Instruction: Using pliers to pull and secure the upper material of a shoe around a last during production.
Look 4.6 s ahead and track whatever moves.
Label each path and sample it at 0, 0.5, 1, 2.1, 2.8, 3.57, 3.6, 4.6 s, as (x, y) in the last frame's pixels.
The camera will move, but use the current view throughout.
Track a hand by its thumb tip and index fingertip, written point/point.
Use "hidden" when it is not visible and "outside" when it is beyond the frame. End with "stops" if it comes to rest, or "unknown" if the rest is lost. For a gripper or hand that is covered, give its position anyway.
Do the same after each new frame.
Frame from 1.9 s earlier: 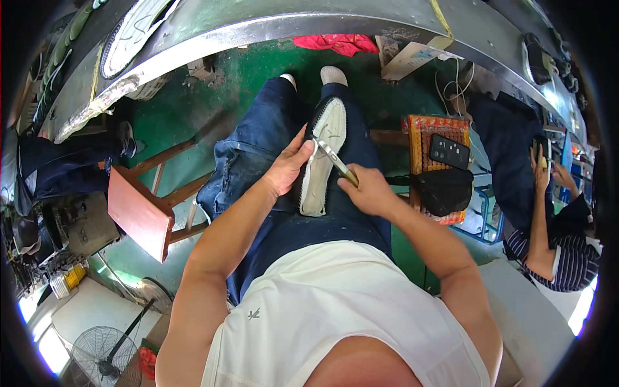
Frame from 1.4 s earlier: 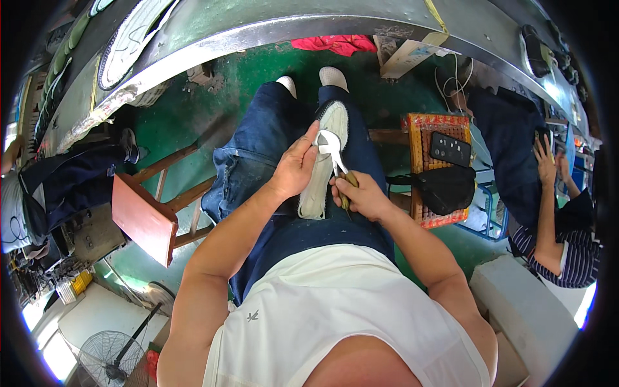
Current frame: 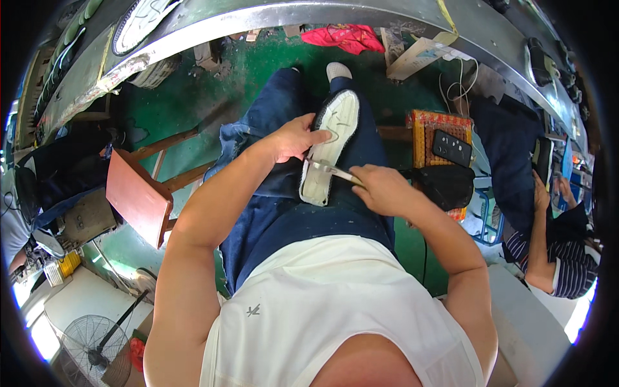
metal lasting pliers: (339, 173) (337, 170) (348, 204) (356, 185) stops
black shoe on a last with white insole: (329, 147) (326, 143) (329, 146) (310, 63) (312, 41) (329, 35) (330, 36) outside
black shoe on a last with white insole: (143, 20) (143, 20) (143, 20) (143, 20) (143, 20) (143, 20) (143, 20) (177, 2)
left hand: (333, 135)/(331, 127) (326, 133)/(324, 123) (330, 152)/(313, 123) (266, 75)/(311, 74) (257, 26)/(327, 26) outside outside (166, 41)/(154, 36)
right hand: (353, 188)/(353, 176) (352, 182)/(356, 176) (371, 211)/(370, 203) (370, 193)/(378, 179) (333, 109)/(331, 92) (316, 40)/outside (314, 44)/outside outside

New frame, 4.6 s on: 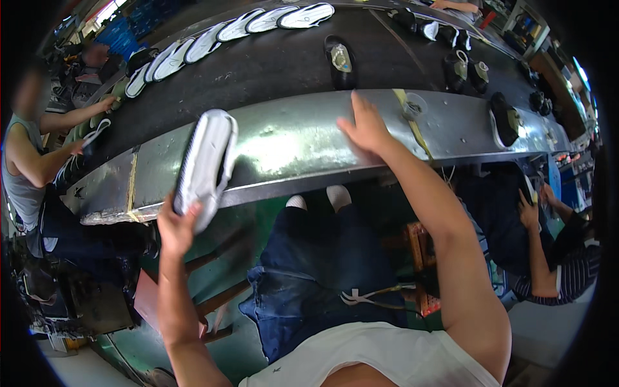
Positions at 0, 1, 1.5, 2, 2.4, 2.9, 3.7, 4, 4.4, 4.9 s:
metal lasting pliers: (368, 297) (369, 136) (361, 202) (350, 263) (349, 257) (368, 292) (367, 308) stops
black shoe on a last with white insole: (206, 166) (328, 268) (320, 264) (327, 276) (329, 273) (324, 267) (354, 295) (354, 284) (348, 276) (347, 280)
left hand: (202, 204)/(186, 189) (333, 247)/(323, 213) (310, 253)/(306, 224) (317, 250)/(315, 231) (318, 245)/(315, 228) (315, 252)/(310, 228) (339, 288)/(335, 258) (361, 304)/(341, 254) (356, 297)/(343, 259) (357, 304)/(351, 282)
right hand: (342, 121)/(360, 95) (380, 156)/(388, 144) (348, 80)/(355, 75) (353, 284)/(347, 284) (350, 272)/(348, 275) (374, 295)/(371, 278) (364, 284)/(352, 295) (357, 272)/(351, 284) (366, 262)/(362, 256) (356, 285)/(358, 266)

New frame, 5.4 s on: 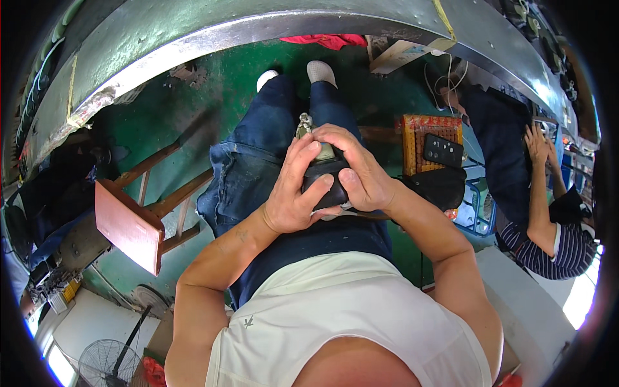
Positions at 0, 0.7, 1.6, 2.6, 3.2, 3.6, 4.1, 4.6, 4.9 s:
metal lasting pliers: (348, 212) (348, 212) (375, 201) (343, 159) (346, 144) (339, 165) (381, 172) (359, 180) (358, 179)
black shoe on a last with white insole: (324, 172) (319, 152) (318, 166) (318, 159) (320, 161) (315, 162) (316, 160) (324, 164) (330, 169)
left hand: (340, 209)/(333, 175) (324, 179)/(307, 130) (300, 160)/(305, 149) (295, 154)/(297, 139) (316, 179)/(318, 140) (305, 194)/(293, 153) (317, 130)/(304, 89) (307, 153)/(302, 154) (315, 158)/(305, 166)
right hand: (339, 173)/(323, 137) (326, 114)/(316, 114) (375, 224)/(372, 217) (354, 178)/(360, 166) (345, 155)/(356, 151) (342, 178)/(348, 177) (367, 180)/(367, 186) (366, 202)/(366, 196) (367, 200)/(369, 199)

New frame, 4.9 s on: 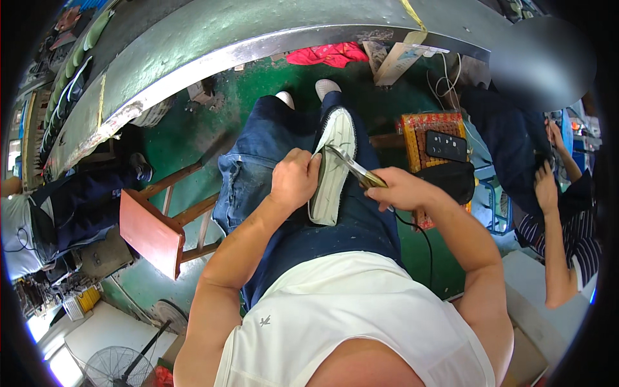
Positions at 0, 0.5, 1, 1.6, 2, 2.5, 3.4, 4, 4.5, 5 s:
metal lasting pliers: (355, 169) (346, 155) (341, 165) (340, 135) (343, 188) (354, 200) (375, 123) (451, 10) (464, 26) (464, 26)
black shoe on a last with white insole: (332, 166) (328, 166) (324, 163) (325, 166) (326, 168) (332, 166) (303, 163) outside outside outside
left hand: (317, 156)/(309, 165) (311, 142)/(325, 144) (317, 140)/(317, 136) (332, 145)/(314, 141) (333, 148)/(323, 143) (328, 177)/(308, 142) (292, 183)/(288, 161) outside outside outside
right hand: (369, 192)/(371, 192) (360, 171)/(368, 168) (339, 180)/(338, 189) (353, 152)/(364, 161) (362, 203)/(362, 190) (375, 213)/(376, 209) (391, 149)/(398, 141) (453, 18)/(465, 16) (464, 35)/(475, 30) (463, 34)/(472, 27)

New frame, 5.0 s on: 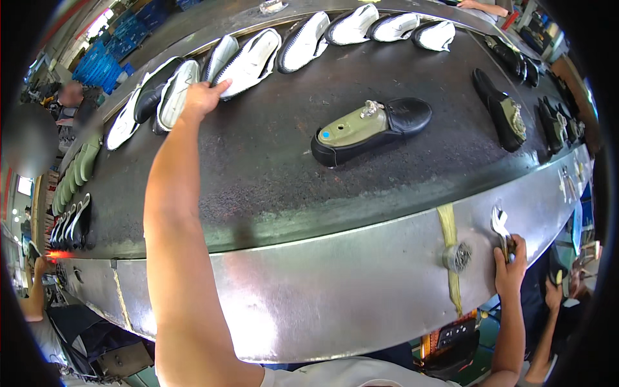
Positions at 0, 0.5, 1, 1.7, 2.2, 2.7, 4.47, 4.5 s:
metal lasting pliers: (504, 235) (490, 231) (437, 323) outside outside (346, 386) outside outside
black shoe on a last with white insole marked 2: (249, 64) (190, 270) (196, 291) outside outside outside (352, 368) (351, 368)
black shoe on a last with white insole marked 2: (220, 60) (155, 231) (149, 247) stops
left hand: (226, 83)/(204, 88) (157, 301)/(141, 301) (215, 260)/(193, 223) outside/(316, 371) outside/(318, 368) (321, 386)/(316, 368) (324, 373)/(330, 359) (323, 373)/(329, 359)
right hand: (499, 251)/(511, 236) (489, 241)/(503, 228) (428, 342)/(434, 328) outside outside outside outside outside

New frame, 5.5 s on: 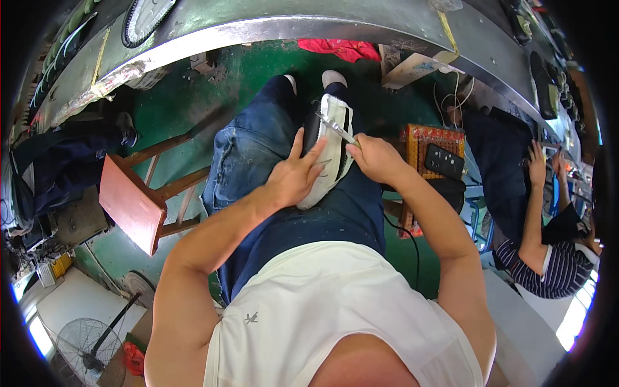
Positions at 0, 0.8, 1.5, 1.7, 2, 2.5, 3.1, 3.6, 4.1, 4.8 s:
metal lasting pliers: (340, 132) (384, 173) (346, 157) (338, 161) (347, 154) (348, 160) (338, 137) (345, 185) (334, 194) (349, 204)
black shoe on a last with white insole marked 2: (327, 150) (321, 130) (327, 156) (323, 154) (324, 152) (323, 155) (320, 155) (321, 157) (318, 157) (324, 158)
left hand: (316, 166)/(314, 137) (346, 105)/(330, 78) (308, 146)/(313, 139) (307, 134)/(316, 125) (319, 138)/(309, 117) (314, 142)/(324, 121) (319, 148)/(306, 122) (326, 149)/(321, 134) (320, 150)/(314, 132) (316, 187)/(298, 151)
right hand: (350, 145)/(361, 146) (378, 185)/(373, 182) (360, 182)/(366, 174) (343, 181)/(350, 179) (351, 171)/(354, 158) (353, 173)/(342, 178) (344, 152)/(350, 159) (358, 203)/(362, 197) (346, 211)/(348, 198) (367, 216)/(369, 211)

